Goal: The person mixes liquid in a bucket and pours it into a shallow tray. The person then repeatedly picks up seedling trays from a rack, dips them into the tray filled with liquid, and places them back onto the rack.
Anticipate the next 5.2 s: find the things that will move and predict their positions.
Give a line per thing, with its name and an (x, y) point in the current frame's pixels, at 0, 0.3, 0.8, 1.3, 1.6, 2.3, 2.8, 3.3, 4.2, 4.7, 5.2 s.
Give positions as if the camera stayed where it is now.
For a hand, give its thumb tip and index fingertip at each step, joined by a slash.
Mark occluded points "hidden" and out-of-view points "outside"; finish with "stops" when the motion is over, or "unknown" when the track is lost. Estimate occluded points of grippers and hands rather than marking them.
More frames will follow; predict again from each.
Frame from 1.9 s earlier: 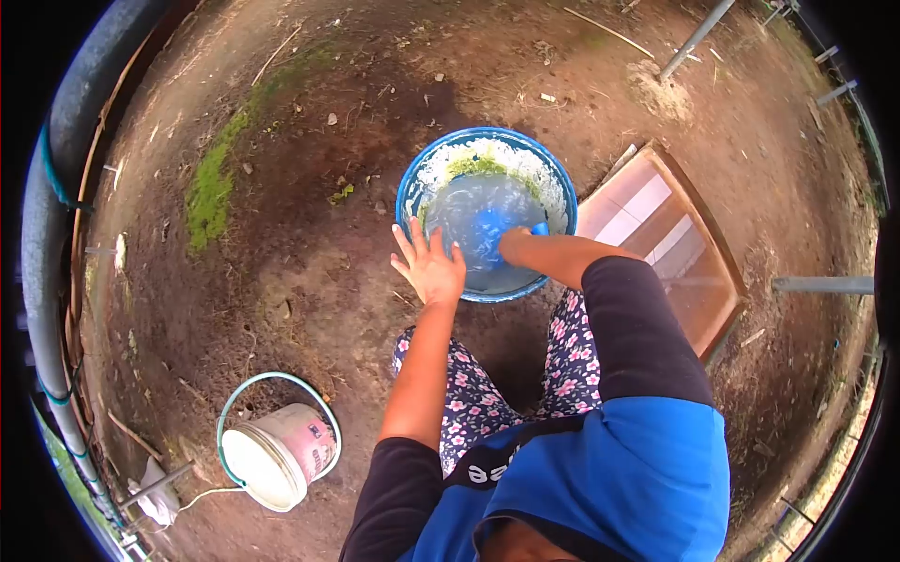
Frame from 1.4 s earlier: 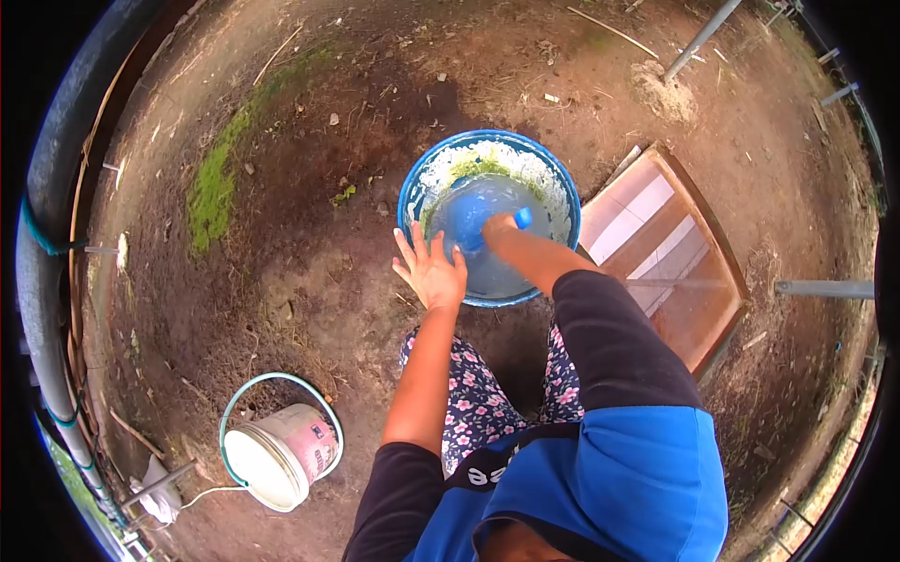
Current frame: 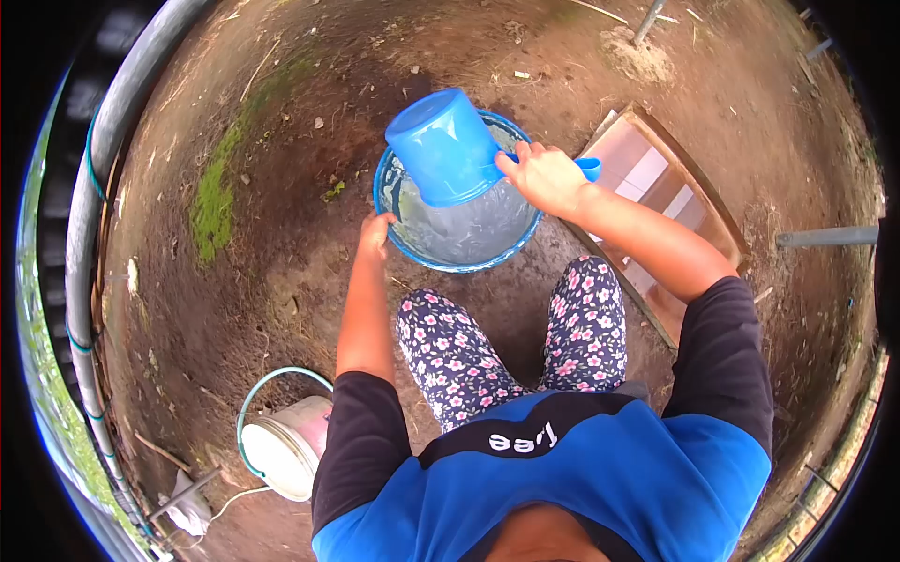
blue bucket with yellow label: (460, 200) (474, 199) (495, 187) (526, 199) (534, 203) (546, 205) (556, 201) (555, 206) (550, 214) (547, 215) (542, 218)
blue plastic dipper: (447, 148) (498, 152) (682, 254) (647, 245) (650, 255) (641, 297) (642, 299) (644, 317) (644, 322) stops
left hand: (394, 217)/(393, 208) (417, 230)/(414, 221) (466, 214)/(448, 205) (504, 212)/(471, 200) (532, 202)/(492, 195) (558, 201)/(515, 188) (563, 168)/(549, 182) (581, 185)/(563, 187) (604, 184)/(572, 187) (615, 177)/(584, 180) (619, 177)/(585, 179)
right hand: (522, 178)/(514, 163) (557, 170)/(562, 156) (717, 261)/(725, 256) (693, 234)/(699, 237) (680, 236)/(687, 240) (679, 266)/(679, 276) (682, 267)/(681, 278) (687, 285)/(684, 293) (689, 287)/(685, 296) (683, 293)/(680, 302) (682, 287)/(678, 295)

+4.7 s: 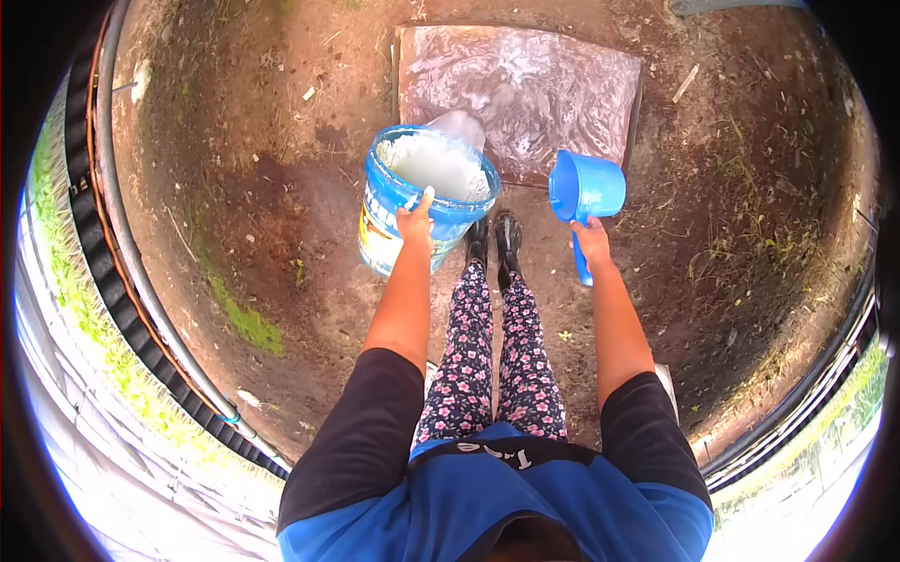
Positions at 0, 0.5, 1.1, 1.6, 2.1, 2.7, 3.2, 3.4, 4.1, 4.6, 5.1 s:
blue bucket with yellow label: (426, 197) (427, 197) (426, 193) (421, 196) (411, 214) (365, 261) stops
blue plastic dipper: (586, 188) (581, 186) (579, 179) (528, 150) (427, 227) (378, 252) stops
left hand: (432, 189)/(415, 200) (436, 181)/(415, 195) (430, 181)/(412, 192) (400, 236)/(384, 244) (355, 314)/(347, 316) (360, 403)/(357, 391) (411, 456)/(410, 448) (416, 468)/(417, 461) (403, 377)/(396, 362) (336, 355)/(331, 336) (337, 247)/(335, 240)
right hand: (572, 222)/(577, 222) (566, 220)/(572, 218) (558, 216)/(568, 213) (499, 220)/(510, 206) (400, 297)/(396, 281) (377, 368)/(375, 358) (400, 362)/(402, 343) (521, 324)/(526, 314) (712, 317)/(712, 296) (757, 302)/(755, 288) (757, 167)/(756, 165)

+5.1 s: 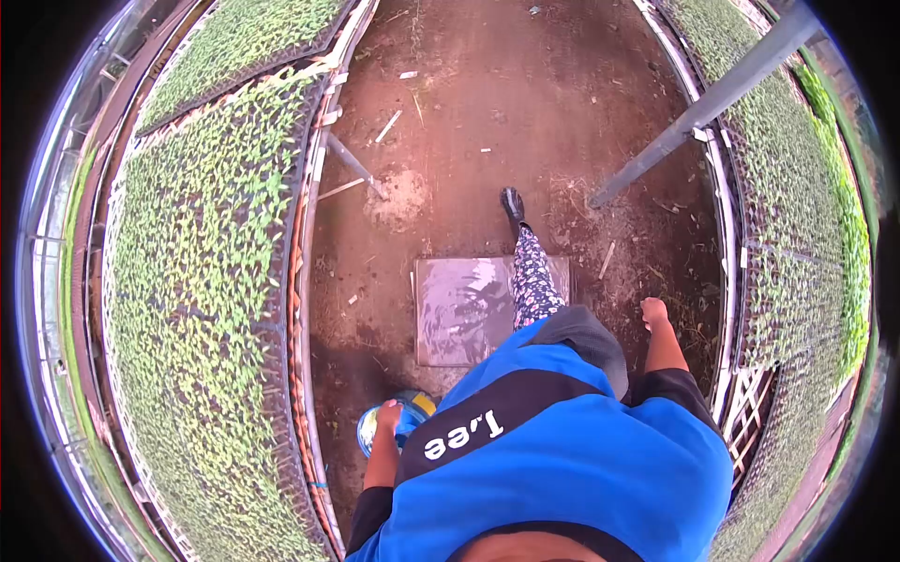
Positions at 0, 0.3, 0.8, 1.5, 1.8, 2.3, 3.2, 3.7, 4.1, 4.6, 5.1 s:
left hand: (399, 402)/(395, 400) (420, 194)/(416, 196) (395, 111)/(396, 119) outside outside outside outside outside outside outside outside
right hand: (639, 308)/(640, 307) (603, 176)/(604, 179) outside outside outside outside outside outside outside outside outside

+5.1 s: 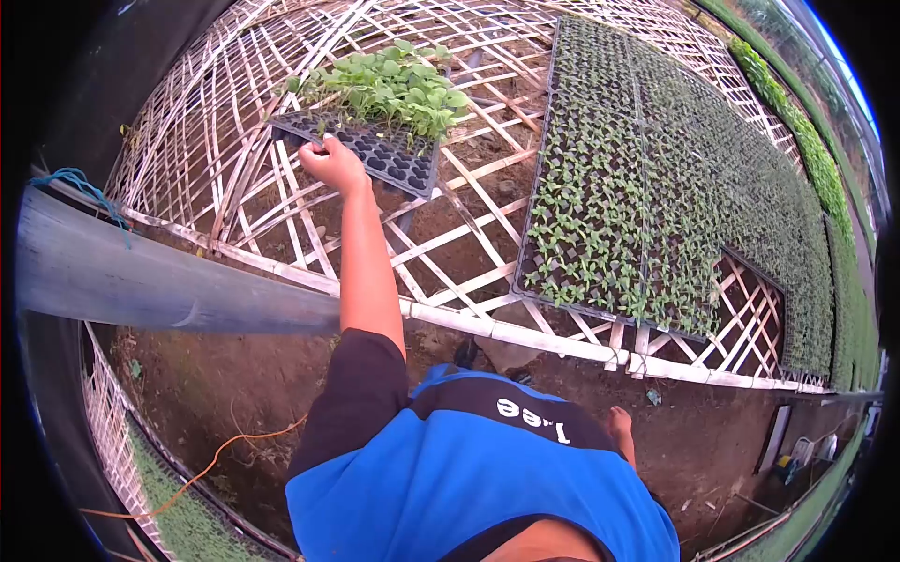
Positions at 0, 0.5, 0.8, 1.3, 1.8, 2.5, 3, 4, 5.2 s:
partly filled tray of broad-leaf seedlings: (380, 108) (357, 144) (370, 144) (370, 144) (370, 144) (370, 144) (370, 144) hidden hidden
black tray of small seedlings: (588, 221) (588, 221) (588, 221) (580, 229) (583, 225) (600, 313) (619, 327) (664, 555) (786, 481)
left hand: (326, 136)/(320, 148) (296, 223)/(285, 238) (295, 218)/(264, 235) (536, 233)/(544, 212) (568, 162)/(570, 148) (573, 176)/(564, 188) (571, 227)/(579, 224) (696, 503)/(697, 500) (799, 451)/(800, 449)
right hand: (610, 408)/(612, 404) (609, 405)/(611, 402) (617, 396)/(614, 397) (583, 302)/(576, 305) (604, 307)/(610, 308) (690, 399)/(695, 385) (736, 466)/(735, 466) outside (787, 512)/(785, 514)

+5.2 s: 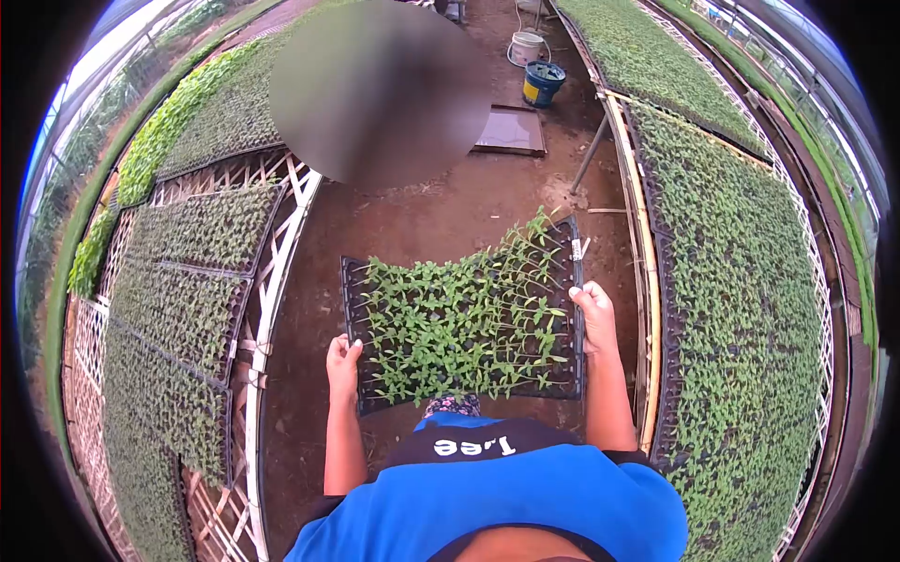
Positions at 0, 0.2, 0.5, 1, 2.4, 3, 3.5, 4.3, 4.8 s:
black tray of small seedlings: (464, 323) (477, 209) (511, 107) (506, 45) (492, 116) (491, 129) stops
left hand: (360, 344)/(352, 348) (392, 233)/(383, 238) (438, 118)/(432, 121) (452, 56)/(447, 57) (454, 116)/(451, 116) (448, 129)/(444, 129) stops
right hand: (574, 290)/(581, 298) (564, 184)/(571, 190) (581, 103)/(588, 107) (555, 40)/(560, 41) (532, 117)/(534, 117) (534, 130)/(536, 132) stops

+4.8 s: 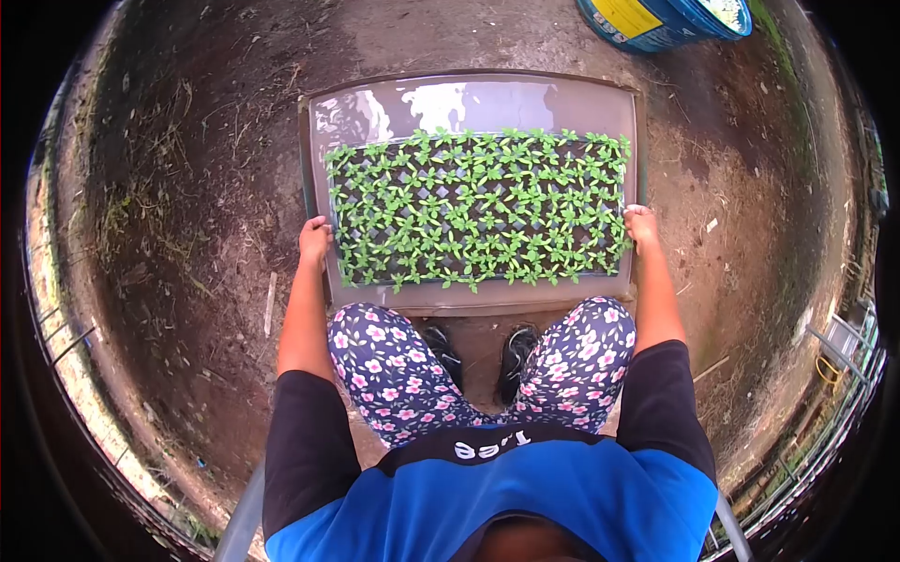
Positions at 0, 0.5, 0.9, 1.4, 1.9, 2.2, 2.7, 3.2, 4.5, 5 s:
black tray of small seedlings: (478, 209) (482, 214) hidden outside hidden outside outside outside outside outside

